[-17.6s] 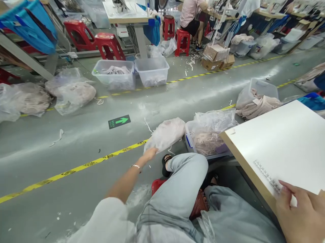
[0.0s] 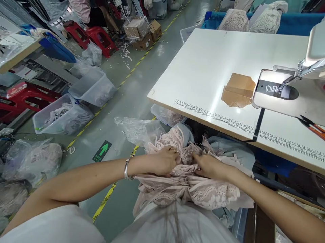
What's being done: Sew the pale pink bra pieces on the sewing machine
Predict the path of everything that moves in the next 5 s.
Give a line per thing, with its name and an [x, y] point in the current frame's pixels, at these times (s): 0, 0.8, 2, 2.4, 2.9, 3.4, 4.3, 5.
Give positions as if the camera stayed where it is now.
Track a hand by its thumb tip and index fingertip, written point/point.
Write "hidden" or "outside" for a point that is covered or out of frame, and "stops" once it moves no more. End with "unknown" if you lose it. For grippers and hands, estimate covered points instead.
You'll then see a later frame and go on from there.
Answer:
stack of pale pink bra pieces: [185, 174] [187, 174] [168, 177] [165, 176] [164, 165] [163, 158] [167, 149] [118, 135]
left hand: [169, 176]/[170, 166] [184, 163]/[176, 159] [157, 168]/[151, 166] [151, 169]/[150, 157] [159, 155]/[159, 146] [159, 169]/[161, 153] [169, 164]/[165, 152] [125, 155]/[120, 136]
right hand: [196, 171]/[190, 158] [190, 168]/[190, 158] [177, 166]/[186, 161] [182, 161]/[182, 153] [192, 136]/[193, 133] [192, 153]/[194, 147] [196, 138]/[188, 137] [123, 114]/[106, 111]

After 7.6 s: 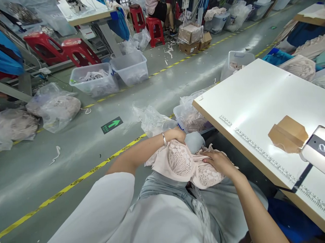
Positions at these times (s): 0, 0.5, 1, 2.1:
stack of pale pink bra pieces: [189, 163] [185, 160] [179, 155] [182, 150]
right hand: [204, 158]/[201, 154] [192, 175]/[189, 151] [183, 160]/[182, 146] [184, 136]/[176, 128]

